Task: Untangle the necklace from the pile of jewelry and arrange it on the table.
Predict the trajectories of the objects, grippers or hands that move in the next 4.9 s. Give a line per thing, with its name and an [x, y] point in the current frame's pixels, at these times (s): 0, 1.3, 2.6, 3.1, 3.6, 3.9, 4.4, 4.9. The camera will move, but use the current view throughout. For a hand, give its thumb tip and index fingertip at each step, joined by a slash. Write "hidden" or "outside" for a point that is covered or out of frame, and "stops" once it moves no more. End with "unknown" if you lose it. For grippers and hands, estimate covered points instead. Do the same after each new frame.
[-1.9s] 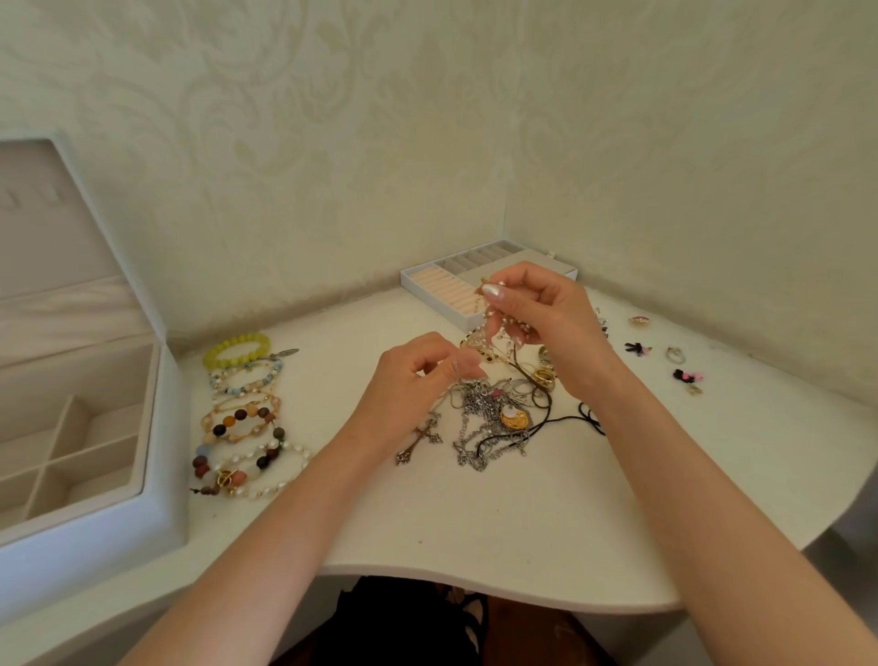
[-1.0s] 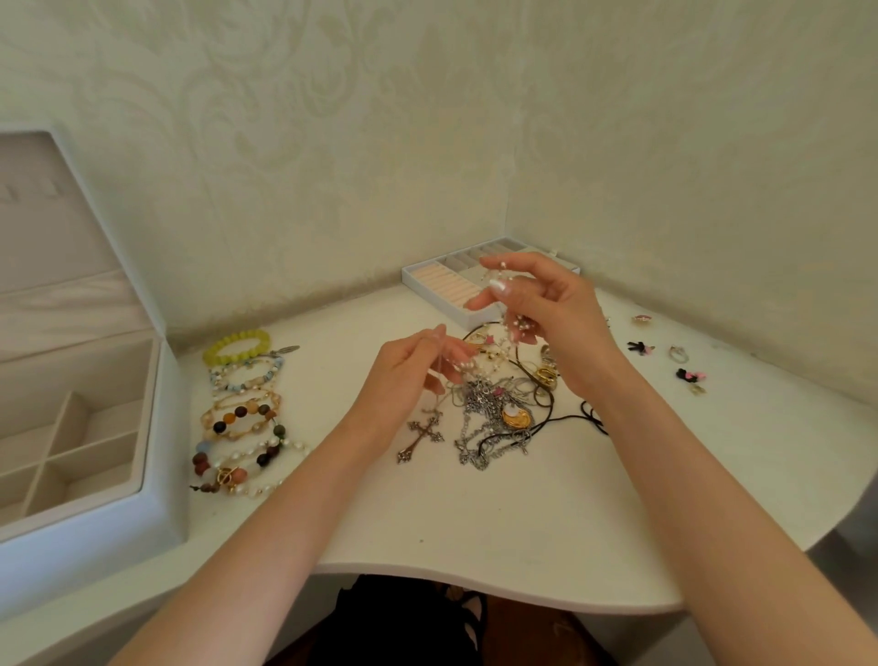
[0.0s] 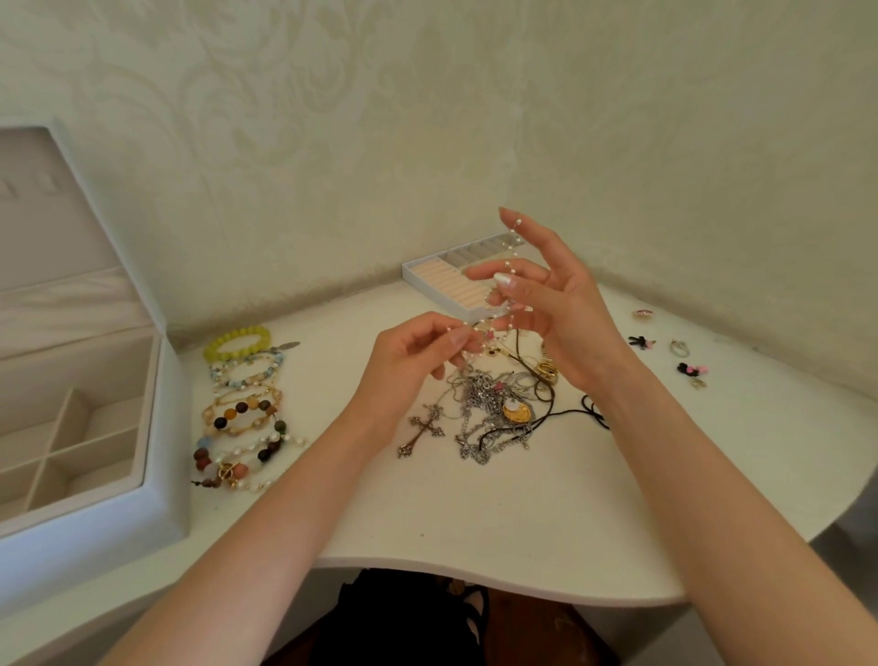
gold necklace with small pearls: [510, 305] [489, 323] [496, 332] [492, 331] [488, 335] [482, 335] [487, 337] [474, 325]
left hand: [466, 336]/[479, 336] [473, 352]/[481, 350] [467, 347]/[471, 353] [501, 372]/[480, 359] [496, 369]/[486, 369] [494, 348]/[476, 350] [468, 338]/[469, 347] [494, 343]/[480, 348]
right hand: [491, 282]/[500, 213] [474, 290]/[475, 299] [486, 307]/[459, 308] [480, 304]/[456, 305] [476, 309]/[452, 311] [477, 314]/[456, 313] [476, 311]/[454, 312] [471, 320]/[452, 313]

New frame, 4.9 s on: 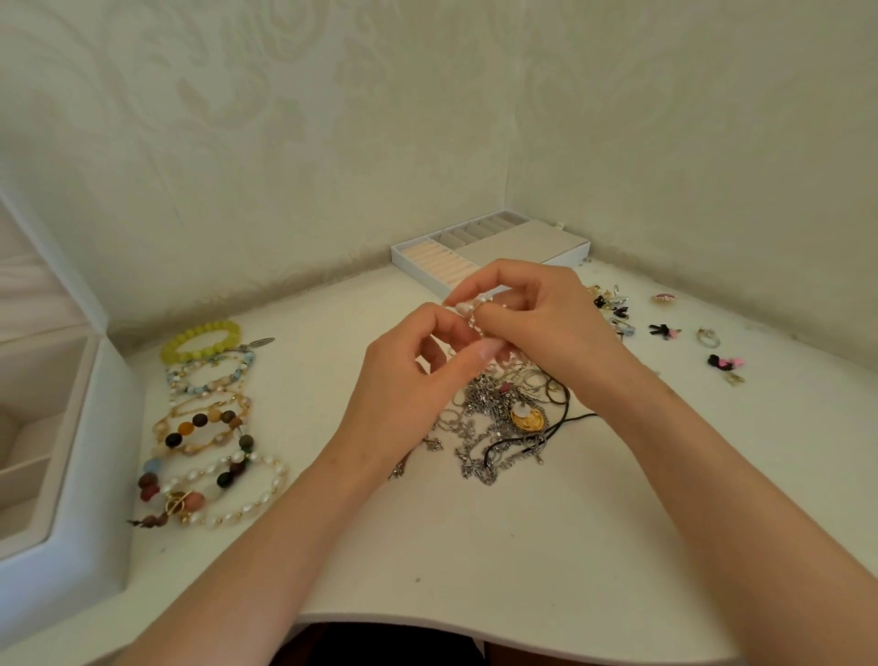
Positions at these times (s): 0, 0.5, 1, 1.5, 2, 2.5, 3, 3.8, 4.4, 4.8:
gold necklace with small pearls: [477, 319] [425, 298] [353, 275] [332, 292] [320, 285] [306, 280] stops
thin silver chain with small charms: hidden hidden hidden hidden hidden hidden [467, 356] [471, 318] [463, 316] [441, 307]
left hand: [501, 339]/[483, 345] [376, 264]/[361, 267] [301, 292]/[291, 285] [272, 300]/[275, 294] [324, 320]/[317, 321] [461, 364]/[437, 344] [454, 344]/[452, 348] [483, 328]/[494, 332] [447, 293]/[463, 299] [420, 272]/[431, 266]
right hand: [472, 311]/[449, 303] [525, 242]/[513, 204] [459, 258]/[459, 247] [423, 259]/[400, 256] [419, 296]/[394, 293] [451, 344]/[441, 335] [474, 339]/[457, 335] [470, 283]/[471, 281] [530, 278]/[534, 280] [482, 324]/[468, 312]

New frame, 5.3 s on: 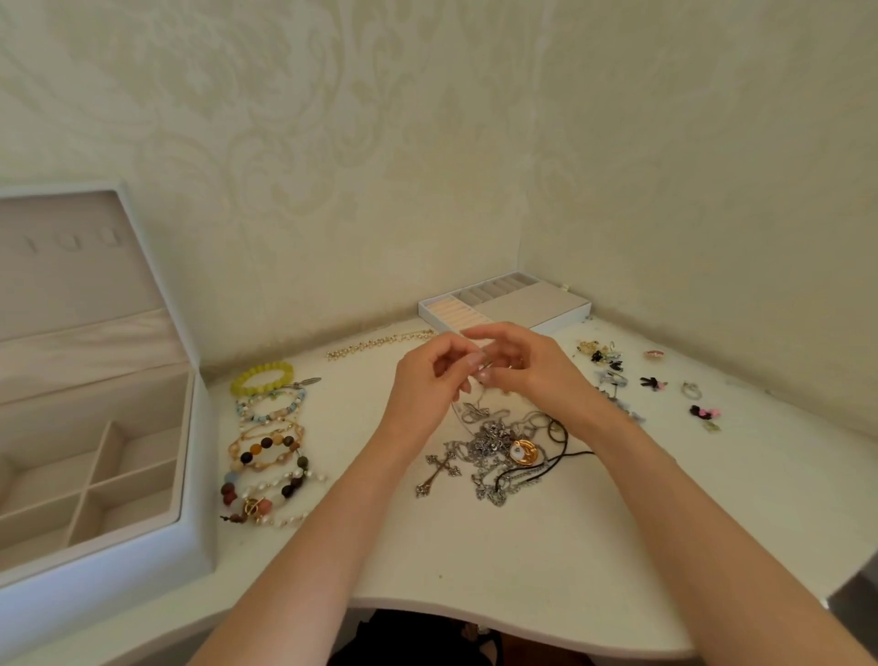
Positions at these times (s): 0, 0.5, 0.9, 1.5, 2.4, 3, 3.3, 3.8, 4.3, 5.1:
thin silver chain with small charms: [477, 379] [482, 351] [458, 325] [441, 306] [416, 360] [407, 363] [384, 368] [382, 350] stops
left hand: [478, 356]/[483, 359] [469, 336]/[478, 352] [461, 325]/[456, 339] [437, 307]/[443, 320] [393, 370]/[384, 364] [378, 373]/[372, 354] [407, 388]/[388, 366] [397, 364]/[368, 359] [388, 362]/[360, 347] [494, 431]/[483, 421]
right hand: [479, 378]/[464, 341] [492, 305]/[492, 309] [477, 266]/[480, 270] [466, 231]/[467, 240] [463, 331]/[457, 332] [460, 346]/[440, 347] [417, 377]/[421, 367] [403, 359]/[407, 337] [403, 350]/[404, 328] [487, 422]/[483, 413]

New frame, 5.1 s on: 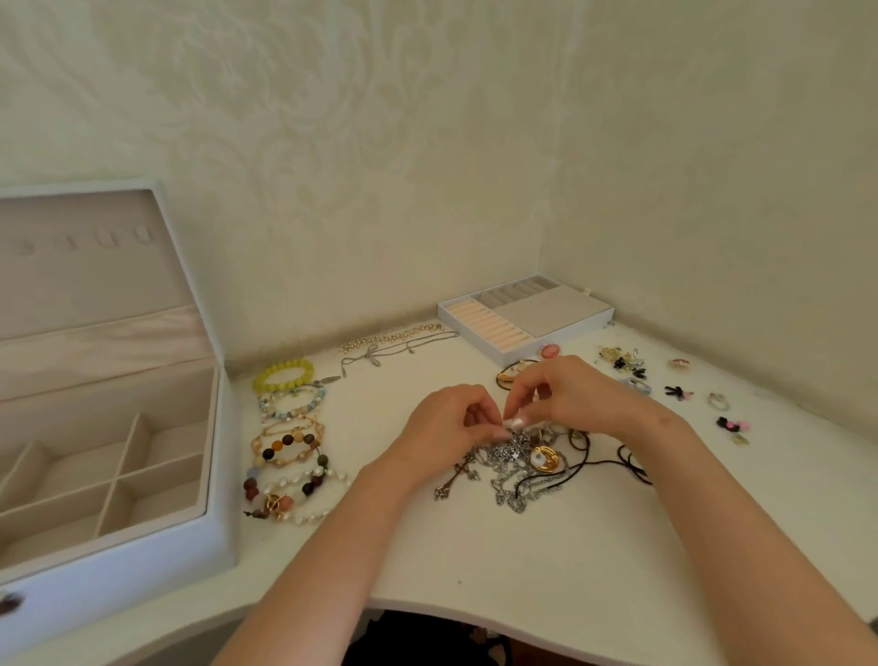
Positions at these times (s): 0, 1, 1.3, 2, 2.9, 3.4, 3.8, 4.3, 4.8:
silver necklace with cross pendant: [461, 468] [461, 468] [463, 463] [464, 469] [477, 446] [470, 453] [470, 450] [460, 470] [460, 468]
left hand: [513, 435]/[502, 424] [503, 434]/[496, 428] [491, 394]/[494, 399] [521, 426]/[522, 424] [492, 369]/[488, 350] [476, 394]/[469, 351] [489, 469]/[457, 429] [484, 471]/[470, 445] [484, 478]/[466, 458]
right hand: [506, 425]/[503, 416] [502, 439]/[506, 429] [505, 393]/[513, 392] [519, 344]/[528, 348] [536, 357]/[535, 355] [525, 382]/[516, 385] [507, 397]/[493, 399] [486, 421]/[476, 412] [464, 458]/[466, 452]

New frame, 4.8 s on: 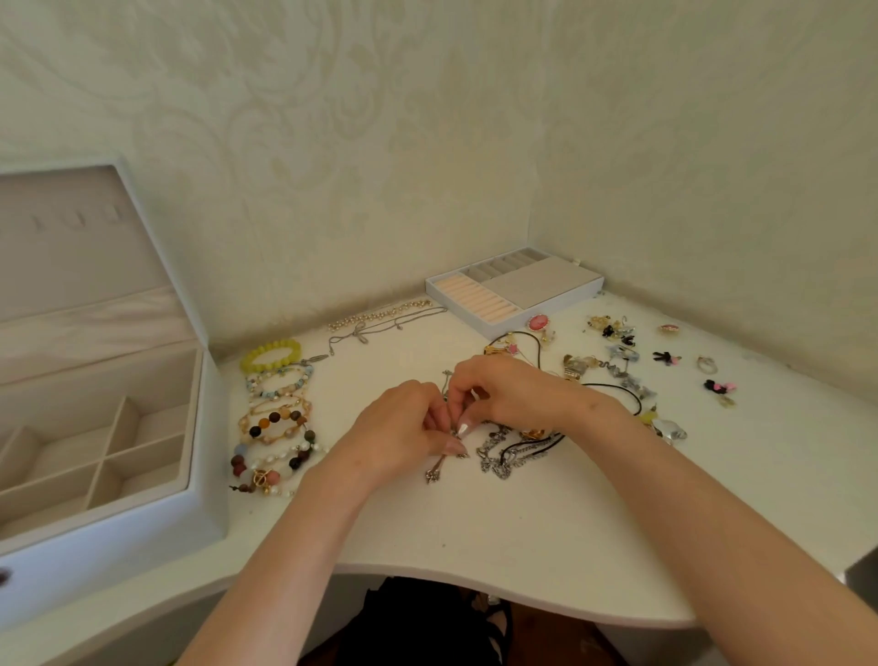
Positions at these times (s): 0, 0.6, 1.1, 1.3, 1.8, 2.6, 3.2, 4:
silver necklace with cross pendant: [447, 439] [459, 362] [454, 341] [457, 339] [470, 357] [453, 339] [475, 363] [476, 365]
left hand: [471, 448]/[452, 429] [450, 344]/[461, 352] [435, 333]/[439, 355] [426, 346]/[426, 372] [424, 368]/[415, 360] [418, 344]/[427, 367] [468, 364]/[481, 352] [458, 356]/[465, 360]
right hand: [451, 430]/[453, 424] [470, 344]/[469, 335] [471, 343]/[467, 364] [492, 310]/[485, 335] [497, 300]/[481, 321] [481, 322]/[486, 348] [480, 350]/[475, 349] [487, 335]/[481, 332]

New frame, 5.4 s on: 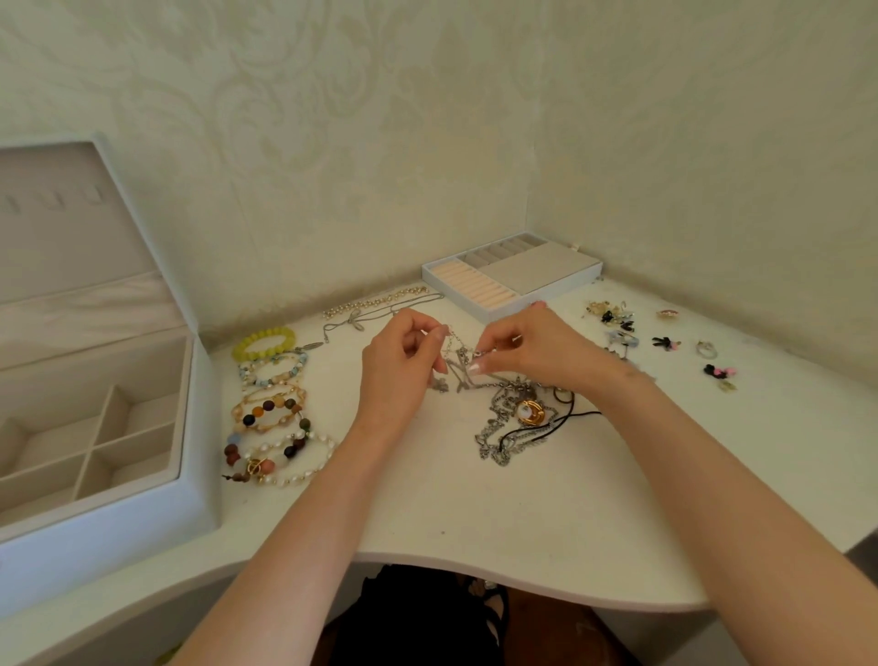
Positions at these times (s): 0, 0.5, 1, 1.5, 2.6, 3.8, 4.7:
silver necklace with cross pendant: [458, 360] [483, 370] [467, 367] [444, 357] [433, 352] [394, 332] [389, 331]
left hand: [439, 328]/[442, 336] [453, 350]/[452, 362] [449, 334]/[452, 340] [414, 286]/[423, 284] [428, 387]/[416, 372] [328, 343]/[342, 332] [485, 360]/[484, 349]
right hand: [459, 368]/[466, 365] [515, 264]/[512, 288] [475, 339]/[510, 363] [446, 357]/[436, 348] [442, 277]/[445, 285] [457, 297]/[446, 298] [494, 354]/[494, 350]

